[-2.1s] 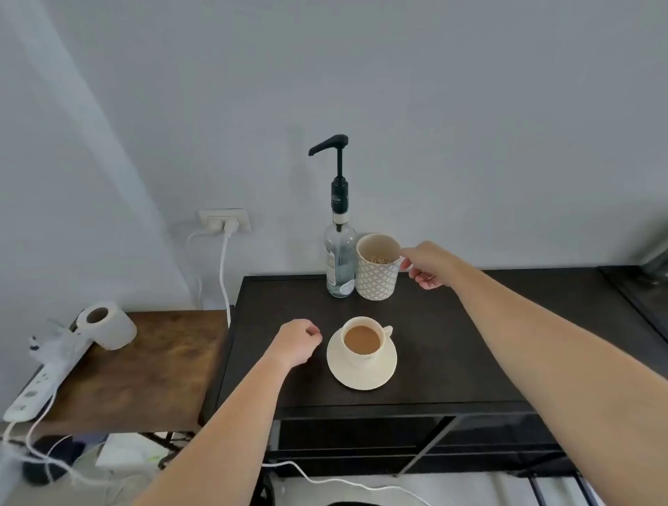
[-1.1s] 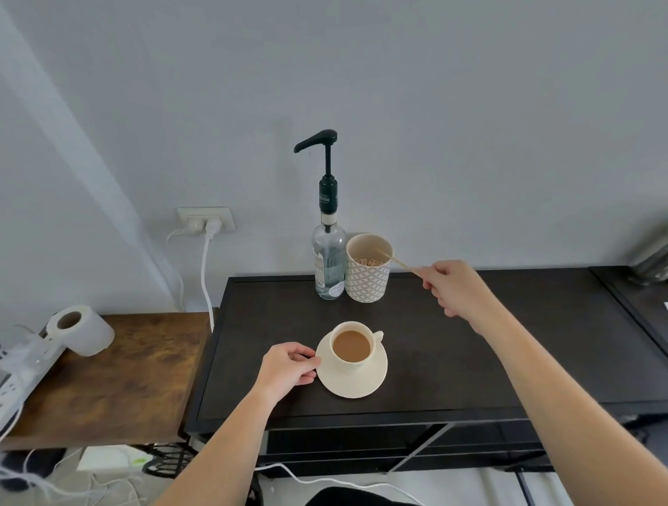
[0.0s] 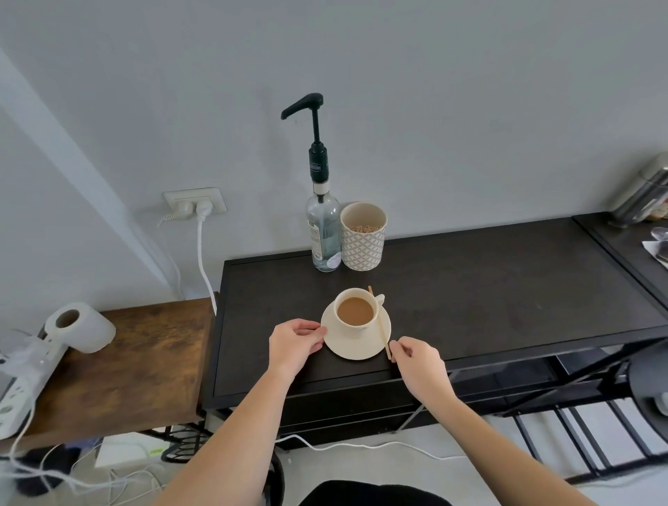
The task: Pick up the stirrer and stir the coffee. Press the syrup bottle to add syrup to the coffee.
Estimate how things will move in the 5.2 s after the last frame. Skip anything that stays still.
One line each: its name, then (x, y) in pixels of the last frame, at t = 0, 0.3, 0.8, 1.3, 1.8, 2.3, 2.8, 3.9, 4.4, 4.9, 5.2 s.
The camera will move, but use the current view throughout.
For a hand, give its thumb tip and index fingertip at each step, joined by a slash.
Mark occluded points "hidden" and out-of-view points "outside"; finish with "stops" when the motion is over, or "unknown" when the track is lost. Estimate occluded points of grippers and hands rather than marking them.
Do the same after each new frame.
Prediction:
cream coffee cup: (355, 312) (355, 312) (354, 313) (355, 313) (354, 310) (329, 255) (287, 172) (279, 138) stops
left hand: (324, 330)/(321, 326) (324, 328)/(320, 327) (363, 343)/(331, 299) (379, 328)/(352, 296) (372, 326)/(349, 293) (348, 269)/(326, 233) (304, 187)/(280, 159) (299, 144)/(269, 127) stops
right hand: (395, 344)/(394, 362) (403, 342)/(399, 359) (398, 299)/(391, 294) (387, 291)/(378, 296) (384, 290)/(377, 297) (364, 229)/(355, 235) (322, 92)/(313, 83) (307, 94)/(305, 103) (308, 98)/(305, 105) (309, 93)/(303, 97) (309, 94)/(302, 95)

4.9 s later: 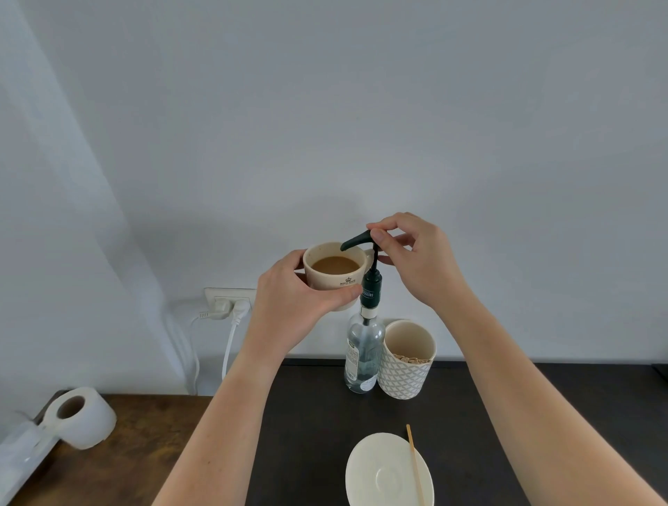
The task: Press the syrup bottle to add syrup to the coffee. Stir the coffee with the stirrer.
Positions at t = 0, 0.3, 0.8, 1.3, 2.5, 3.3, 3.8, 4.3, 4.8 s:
cream coffee cup: (335, 268) (333, 264) (333, 264) (335, 265) (337, 286) (381, 431) (397, 474) stops
left hand: (358, 287)/(328, 258) (356, 285)/(325, 255) (355, 285)/(325, 255) (358, 285)/(325, 254) (361, 309)/(330, 272) (396, 469)/(374, 397) outside/(393, 441) outside/(393, 448) (355, 488)/(345, 442)
right hand: (376, 230)/(370, 235) (376, 231)/(368, 232) (376, 233)/(369, 237) (377, 232)/(368, 233) (393, 258)/(386, 259) (423, 414)/(417, 435) (435, 464)/(425, 476) (436, 469)/(425, 480) (449, 503)/(446, 500)

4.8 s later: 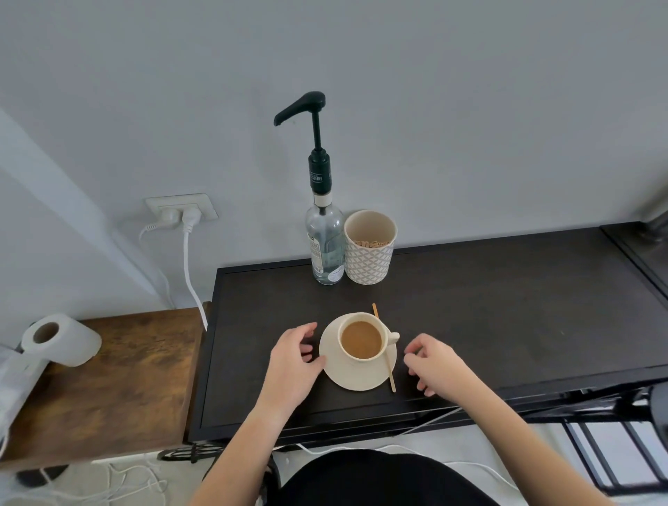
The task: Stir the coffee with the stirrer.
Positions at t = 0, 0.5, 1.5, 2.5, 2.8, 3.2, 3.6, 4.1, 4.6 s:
wooden stirrer: (385, 348) (387, 347) (381, 334) (361, 317) (376, 334) (376, 317) (356, 321) (356, 328) (372, 336)
left hand: (326, 356)/(315, 323) (326, 356)/(320, 342) stops
right hand: (408, 355)/(406, 354) (392, 375)/(397, 388) (400, 326)/(404, 340) (369, 294)/(360, 304) (374, 307)/(374, 326) (378, 293)/(373, 307) (363, 298)/(356, 314) (362, 306)/(356, 324) (371, 308)/(371, 328)

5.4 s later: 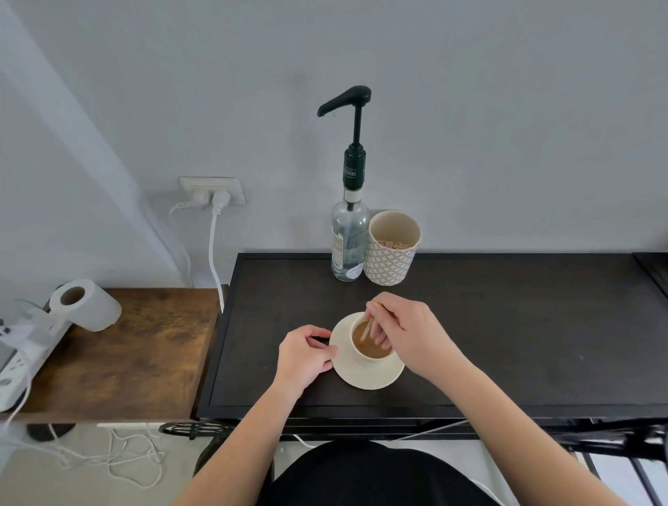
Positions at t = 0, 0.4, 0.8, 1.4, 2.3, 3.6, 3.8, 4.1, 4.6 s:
wooden stirrer: (367, 329) (392, 319) (373, 312) (374, 328) (364, 319) (366, 328) (371, 311) (387, 328) (387, 318)
right hand: (374, 304)/(370, 323) (397, 294)/(395, 313) (379, 286)/(374, 303) (374, 304)/(380, 321) (366, 298)/(364, 314) (372, 302)/(370, 322) (377, 292)/(372, 307) (385, 302)/(388, 321) (388, 294)/(390, 313)

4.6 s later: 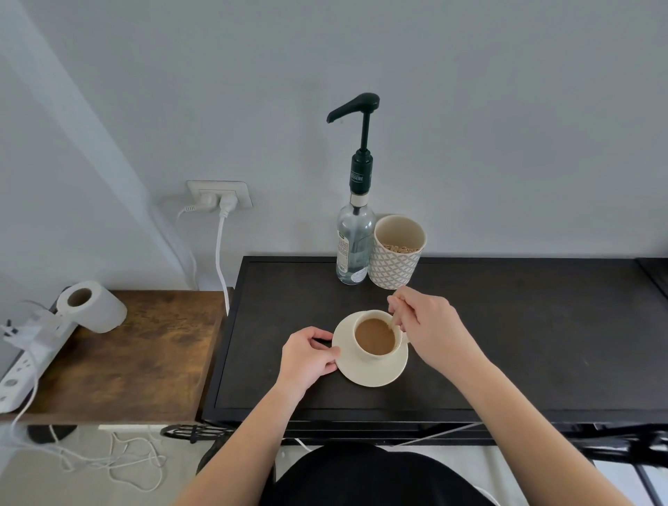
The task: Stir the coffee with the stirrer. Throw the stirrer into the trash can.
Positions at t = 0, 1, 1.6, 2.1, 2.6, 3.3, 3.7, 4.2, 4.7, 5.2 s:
wooden stirrer: (394, 321) (370, 325) (404, 319) (408, 312) (406, 314) (414, 335) (421, 309) (359, 328) (278, 405) (172, 475)
left hand: (338, 353)/(333, 339) (338, 352)/(334, 339) (338, 352)/(333, 339) (339, 354)/(334, 340) (339, 353)/(334, 339) (339, 351)/(334, 340) (341, 351)/(336, 341) (346, 365)/(351, 361) (268, 412)/(278, 406) (175, 477)/(185, 475)
right hand: (394, 298)/(396, 316) (378, 303)/(373, 320) (432, 295)/(419, 310) (436, 300)/(419, 309) (432, 308)/(418, 314) (456, 341)/(440, 339) (472, 317)/(452, 313) (411, 318)/(387, 322) (324, 384)/(302, 388) (209, 467)/(192, 469)

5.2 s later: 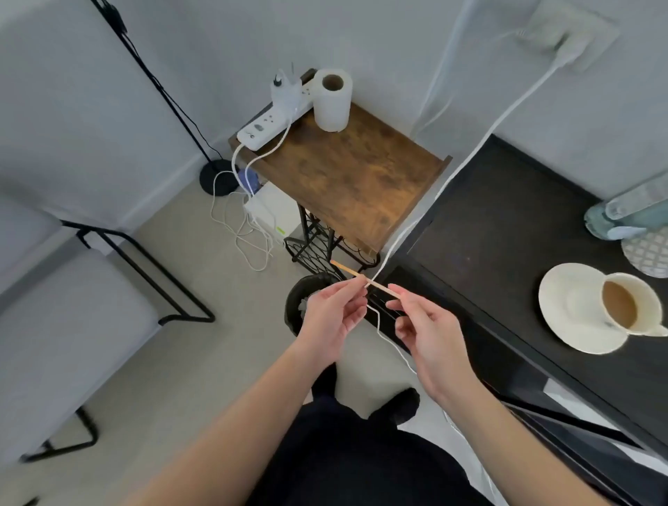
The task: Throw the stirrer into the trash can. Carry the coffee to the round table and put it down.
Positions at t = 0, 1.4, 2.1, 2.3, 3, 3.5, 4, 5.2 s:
wooden stirrer: (366, 281) (310, 304) hidden hidden hidden hidden hidden hidden
left hand: (363, 283)/(367, 286) (309, 304)/(309, 307) (292, 316)/(290, 322) (293, 309)/(295, 313) (398, 272)/(402, 265) (514, 292)/(517, 283) (546, 290)/(538, 270) (545, 289)/(555, 272)
right hand: (406, 297)/(391, 288) (311, 319)/(313, 317) (323, 326)/(335, 331) (326, 316)/(327, 318) (448, 300)/(438, 293) (632, 324)/(627, 310) outside (623, 334)/(625, 320)

